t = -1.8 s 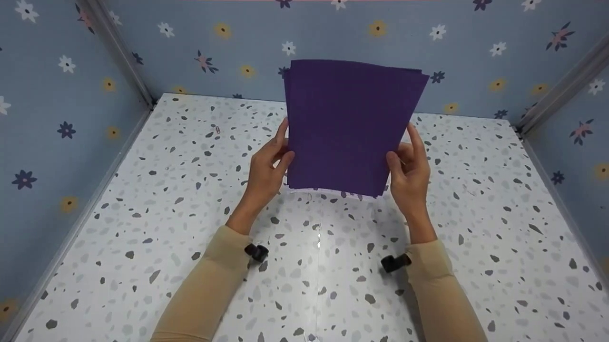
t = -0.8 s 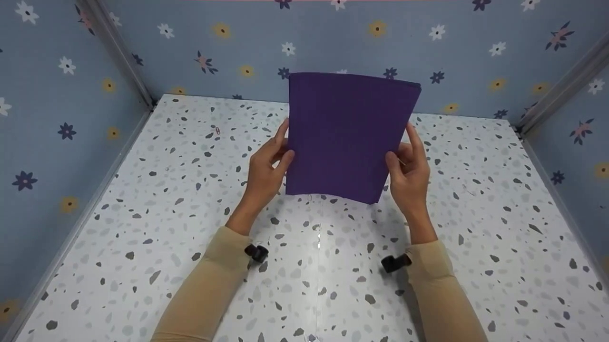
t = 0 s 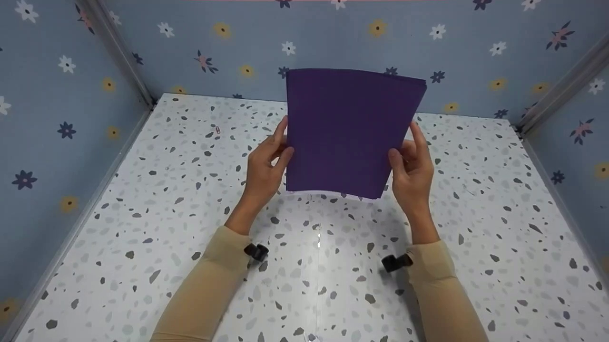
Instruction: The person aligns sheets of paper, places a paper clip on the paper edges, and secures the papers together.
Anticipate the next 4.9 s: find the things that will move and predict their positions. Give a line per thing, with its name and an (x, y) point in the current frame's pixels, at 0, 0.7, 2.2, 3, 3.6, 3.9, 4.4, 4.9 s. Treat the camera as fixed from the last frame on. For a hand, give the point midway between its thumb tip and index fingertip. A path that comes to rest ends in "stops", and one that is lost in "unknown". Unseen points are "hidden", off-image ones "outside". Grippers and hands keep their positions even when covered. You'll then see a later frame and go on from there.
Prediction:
right hand: (395, 132) (394, 133) (395, 132) (396, 132) (397, 132) (398, 130) (399, 128) (408, 121)

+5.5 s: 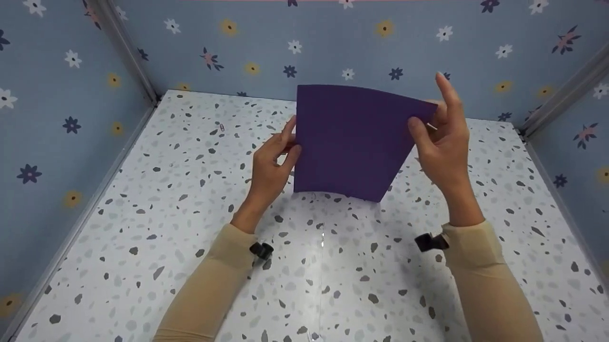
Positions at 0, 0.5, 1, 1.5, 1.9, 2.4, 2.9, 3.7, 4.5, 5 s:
right hand: (417, 94) (407, 83) (392, 87) (387, 85) (377, 85) (363, 87) (348, 88) (328, 90) (312, 93) (311, 92)

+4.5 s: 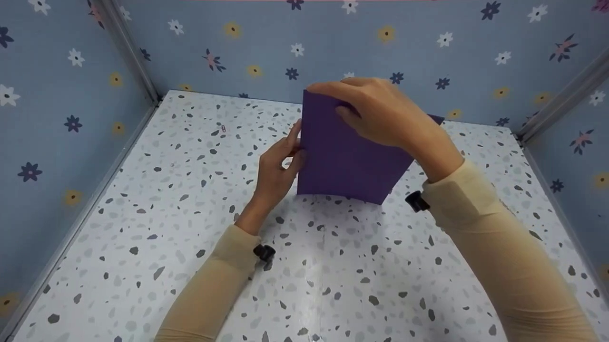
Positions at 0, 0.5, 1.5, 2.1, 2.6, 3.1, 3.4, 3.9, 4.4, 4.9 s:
right hand: (316, 96) (316, 95) (314, 95) (315, 94) (317, 95) (324, 96) (330, 96) (332, 96) (342, 96) (349, 95)

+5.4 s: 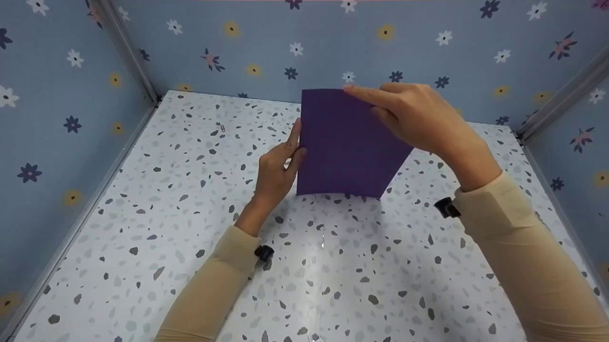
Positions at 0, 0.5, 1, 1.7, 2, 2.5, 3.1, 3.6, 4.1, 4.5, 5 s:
right hand: (354, 95) (360, 94) (365, 95) (376, 96) (383, 96) (390, 99) (397, 101) (400, 103) (406, 103) stops

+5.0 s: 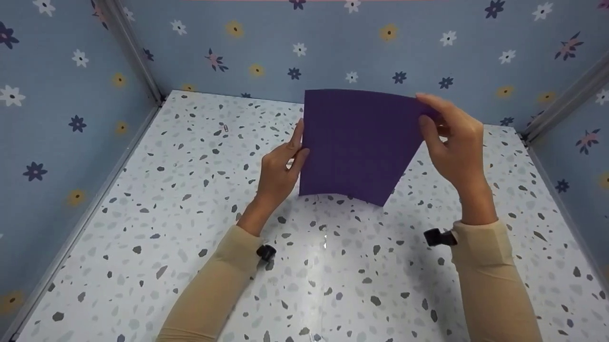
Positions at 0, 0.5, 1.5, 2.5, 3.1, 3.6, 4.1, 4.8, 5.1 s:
right hand: (413, 103) (417, 103) (424, 112) (425, 115) (422, 118) (419, 119) (416, 120) (411, 122) (409, 123)

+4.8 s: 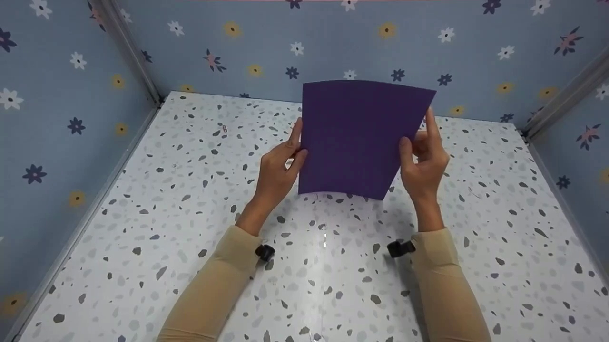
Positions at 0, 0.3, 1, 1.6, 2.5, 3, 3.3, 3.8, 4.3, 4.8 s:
right hand: (408, 120) (407, 120) (403, 122) (400, 124) (396, 126) (394, 127) (394, 128) (393, 129) (389, 131) (388, 130)

